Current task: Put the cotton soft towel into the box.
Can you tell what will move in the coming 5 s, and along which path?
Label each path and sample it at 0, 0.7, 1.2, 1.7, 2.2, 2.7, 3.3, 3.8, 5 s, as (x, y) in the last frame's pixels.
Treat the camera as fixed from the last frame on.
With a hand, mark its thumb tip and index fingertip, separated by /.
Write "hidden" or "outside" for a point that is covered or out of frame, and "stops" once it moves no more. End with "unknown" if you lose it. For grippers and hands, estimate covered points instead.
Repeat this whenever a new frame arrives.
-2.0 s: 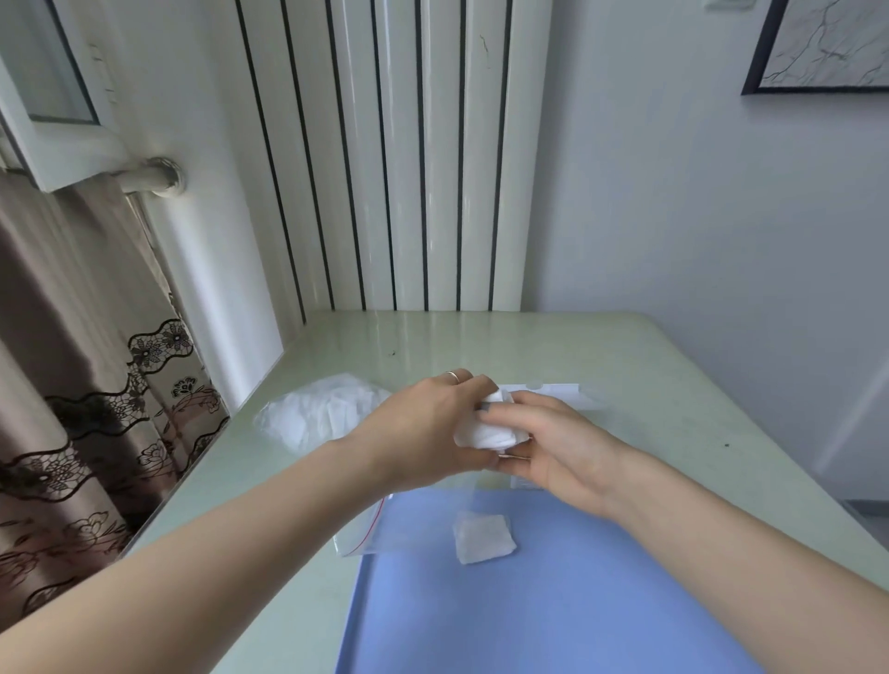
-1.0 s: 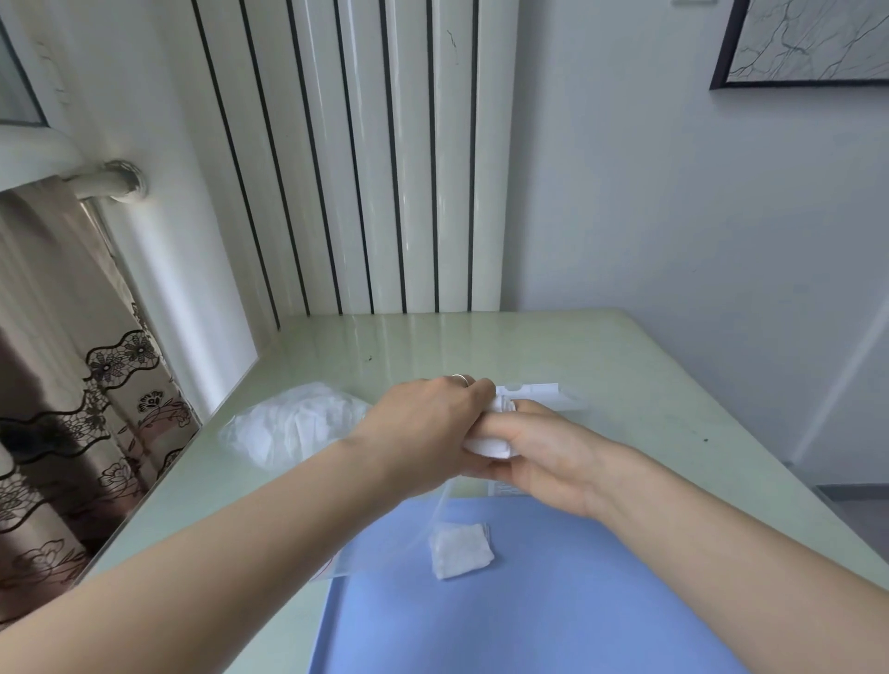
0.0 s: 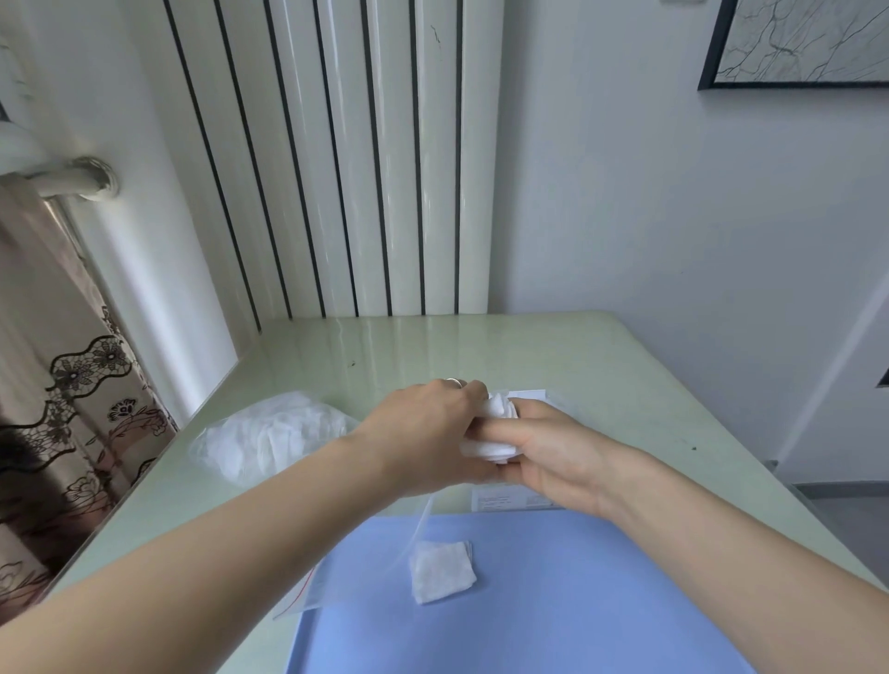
stack of white cotton pads: (493, 431) (551, 424) (517, 439) (508, 443) (507, 449) (522, 447) stops
square white cotton pad: (442, 571) (442, 571) (442, 571) (442, 571) (442, 571) (442, 571) (450, 581) (394, 441) (337, 422)
left hand: (503, 461)/(471, 420) (473, 416)/(448, 417) (465, 433)/(453, 440) (476, 436)/(458, 440) (484, 432)/(456, 417) (382, 407)/(379, 404) (386, 456)/(388, 441) (389, 453)/(396, 436) (301, 420)/(333, 419)
right hand: (459, 434)/(442, 434) (550, 417)/(565, 400) (512, 433)/(534, 410) (509, 425)/(518, 421) (512, 414)/(516, 429) (458, 532)/(455, 532) (469, 574)/(443, 529) (407, 446)/(405, 417) (378, 529)/(372, 546)

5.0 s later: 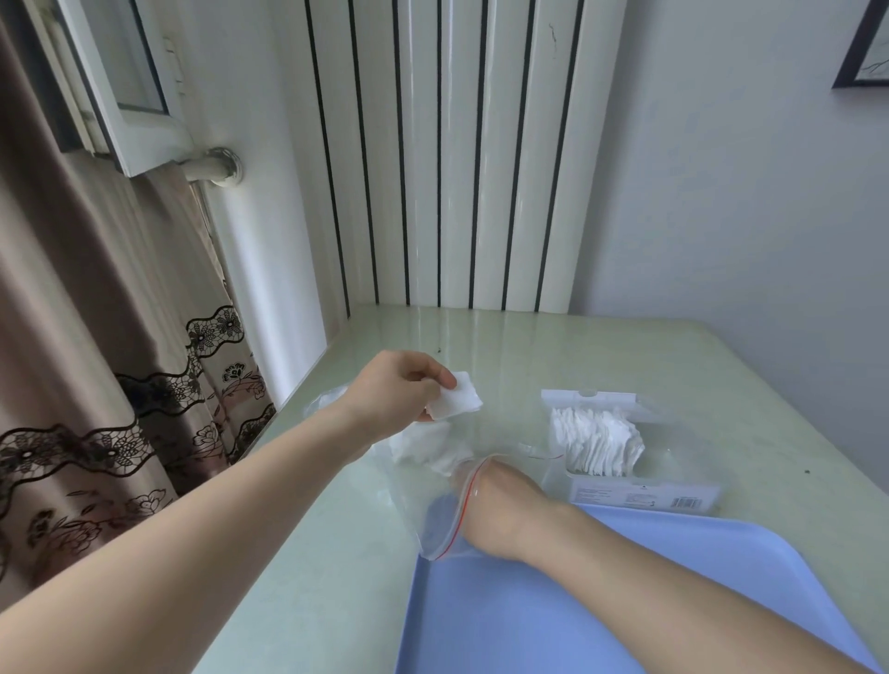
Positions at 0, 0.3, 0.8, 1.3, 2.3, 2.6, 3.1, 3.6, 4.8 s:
square white cotton pad: (453, 397) (473, 398) (562, 411) (581, 407) (677, 443) (633, 443) hidden hidden hidden
small bunch of white cotton pads: hidden (534, 495) (571, 415) (590, 412) (681, 444) (639, 443) hidden hidden hidden
clear zip bag with red seal: (424, 463) (424, 463) (424, 463) (424, 463) (424, 463) (424, 463) (424, 463) (424, 463) (407, 438)
left hand: (422, 392)/(450, 394) (437, 392)/(462, 393) (540, 385)/(557, 404) (565, 399)/(571, 396) (595, 436)/(561, 391) (583, 454)/(563, 413) (632, 444)/(608, 397) (592, 393)/(556, 322) (374, 375)/(378, 388)
right hand: (479, 503)/(475, 517) (552, 487)/(539, 479) (583, 413)/(594, 379) (615, 406)/(621, 382) (706, 424)/(685, 398) (650, 425)/(647, 411) (645, 419)/(635, 404) (653, 393)/(658, 386) (433, 443)/(423, 419)

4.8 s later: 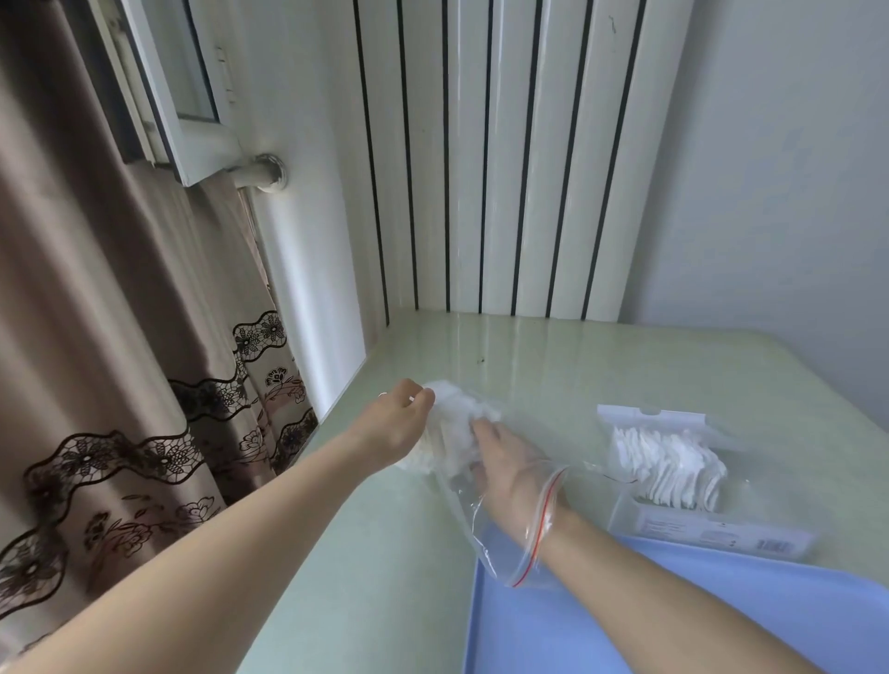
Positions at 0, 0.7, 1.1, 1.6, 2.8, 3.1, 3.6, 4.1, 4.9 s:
stack of white cotton pads: hidden (631, 544) (700, 481) (730, 492) (745, 459) (707, 462) (717, 471) (725, 475) (725, 475)
clear zip bag with red seal: (461, 461) (471, 447) (471, 447) (471, 447) (471, 447) (471, 447) (471, 447) (471, 447) (481, 462)
left hand: (424, 390)/(426, 403) (551, 409)/(540, 393) (711, 516)/(651, 462) (714, 508)/(690, 451) (687, 480)/(673, 417) (680, 477)/(664, 432) (687, 474)/(663, 430) (668, 441)/(641, 381) (417, 414)/(430, 414)
right hand: (483, 463)/(472, 437) (638, 536)/(619, 523) (688, 478)/(649, 468) (695, 483)/(667, 477) (768, 455)/(760, 428) (712, 450)/(724, 433) (716, 432)/(684, 442) (739, 415)/(718, 435) (506, 480)/(496, 427)

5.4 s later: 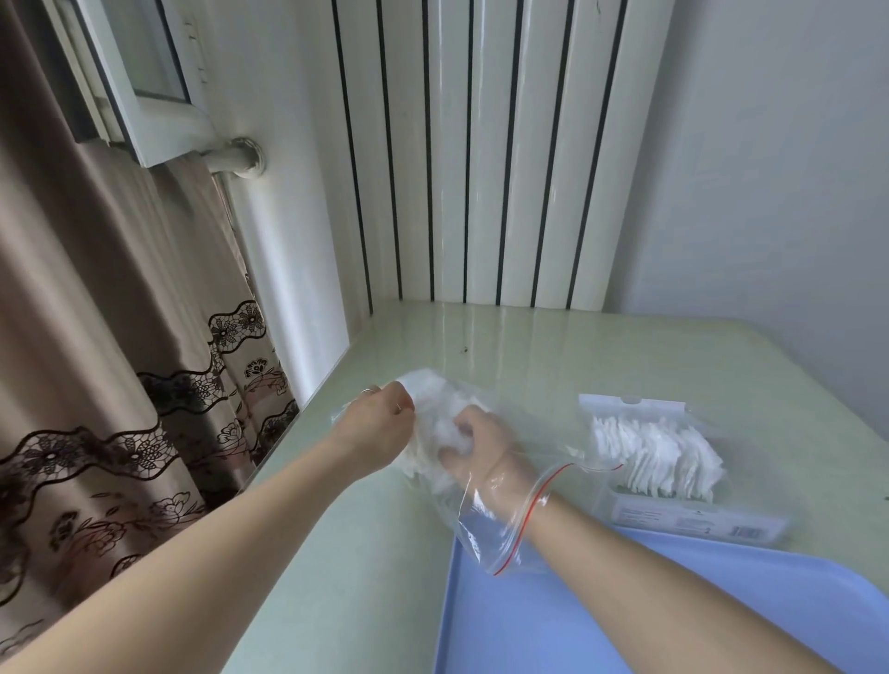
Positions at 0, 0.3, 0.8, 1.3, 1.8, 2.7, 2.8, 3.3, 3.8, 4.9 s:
stack of white cotton pads: (453, 438) (483, 471) (671, 486) (703, 478) (697, 475) (686, 458) (688, 459) (683, 451) (715, 448) (701, 457)
clear zip bag with red seal: (458, 456) (460, 453) (431, 431) stops
left hand: (395, 408)/(412, 410) (392, 407)/(399, 412) (673, 506)/(633, 400) (750, 540)/(679, 455) (708, 461)/(691, 446) (642, 428)/(668, 433) (640, 427)/(666, 433) (661, 430)/(686, 441) (693, 430)/(697, 421) (714, 487)/(679, 439)
right hand: (445, 450)/(454, 434) (480, 471)/(486, 451) (681, 488)/(643, 475) (707, 482)/(655, 458) (717, 470)/(700, 440) (742, 460)/(748, 458) (751, 464)/(752, 460) (722, 435)/(727, 433) (726, 421)/(707, 414) (710, 435)/(723, 419)

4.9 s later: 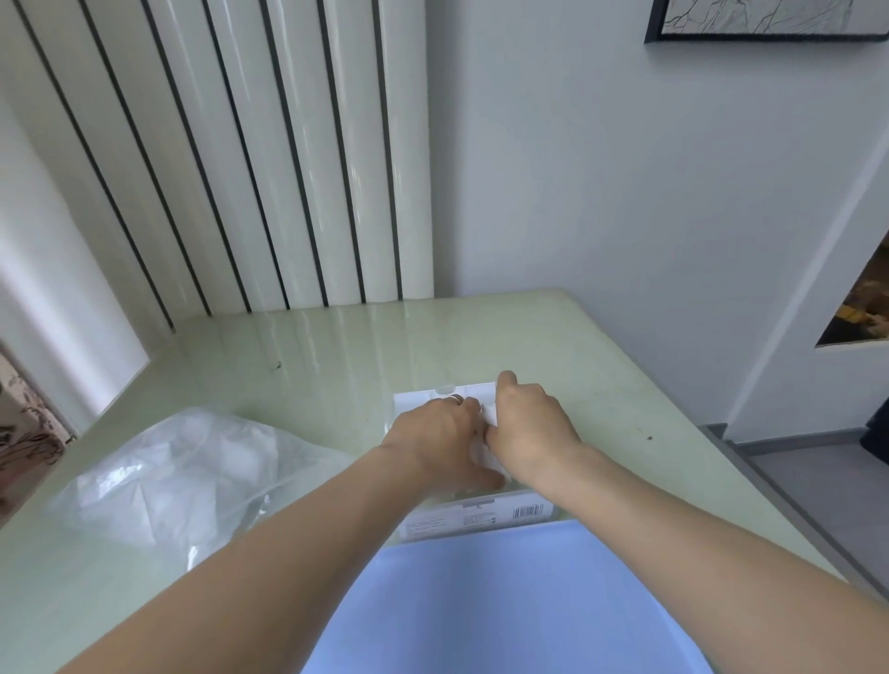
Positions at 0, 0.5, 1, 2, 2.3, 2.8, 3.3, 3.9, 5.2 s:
stack of white cotton pads: hidden hidden hidden hidden (205, 496) (263, 540) (411, 495) (396, 477) (397, 455)
clear zip bag with red seal: (206, 493) (206, 493) (206, 493) (225, 507) (227, 510) (234, 496) (191, 481) stops
left hand: (504, 473)/(476, 429) (514, 456)/(479, 419) (500, 449)/(463, 398) (123, 472)/(145, 463) (133, 470)/(156, 456) (162, 437)/(165, 423) (438, 561)/(387, 454) (351, 465)/(377, 431) (402, 467)/(385, 400)
right hand: (496, 420)/(505, 403) (494, 424)/(484, 433) (486, 376)/(483, 403) (224, 522)/(202, 512) (191, 513)/(204, 467) (271, 541)/(262, 553) (413, 496)/(398, 474) (419, 479)/(409, 425) (405, 437)/(399, 404)

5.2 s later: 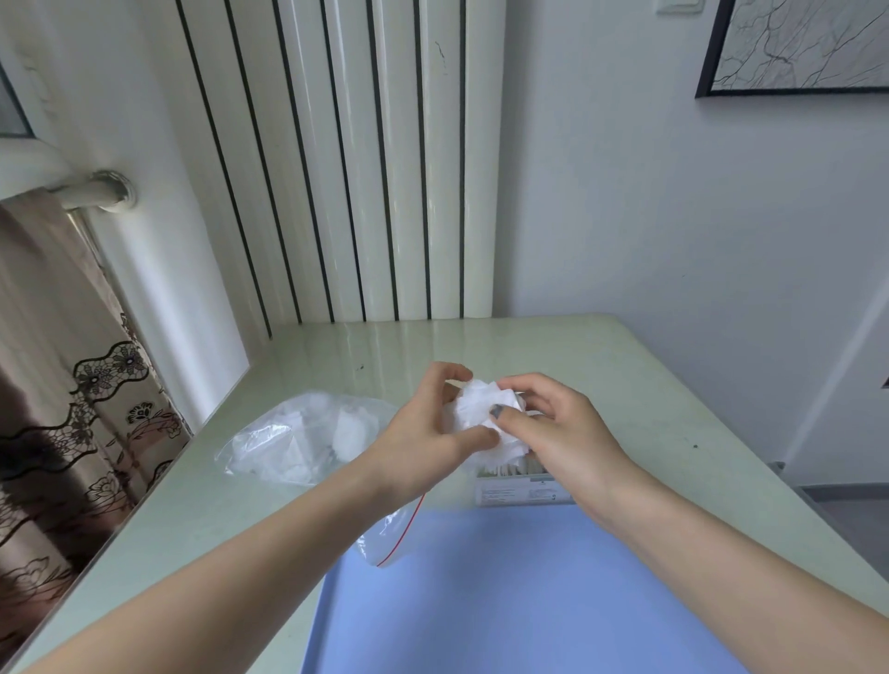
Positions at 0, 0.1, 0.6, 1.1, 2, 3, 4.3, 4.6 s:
stack of white cotton pads: (489, 421) (490, 415) (518, 410) (568, 395) (593, 374) (603, 388) (551, 440) (555, 438)
left hand: (493, 429)/(480, 380) (499, 428)/(480, 378) (531, 430)/(527, 395) (588, 398)/(561, 372) (611, 398)/(578, 361) (573, 449)/(570, 435) (546, 451)/(544, 417) (546, 453)/(533, 414)
right hand: (495, 407)/(491, 383) (502, 399)/(496, 377) (524, 345)/(498, 345) (564, 380)/(556, 388) (572, 384)/(565, 378) (602, 379)/(611, 372) (565, 414)/(557, 401) (560, 407)/(562, 407)

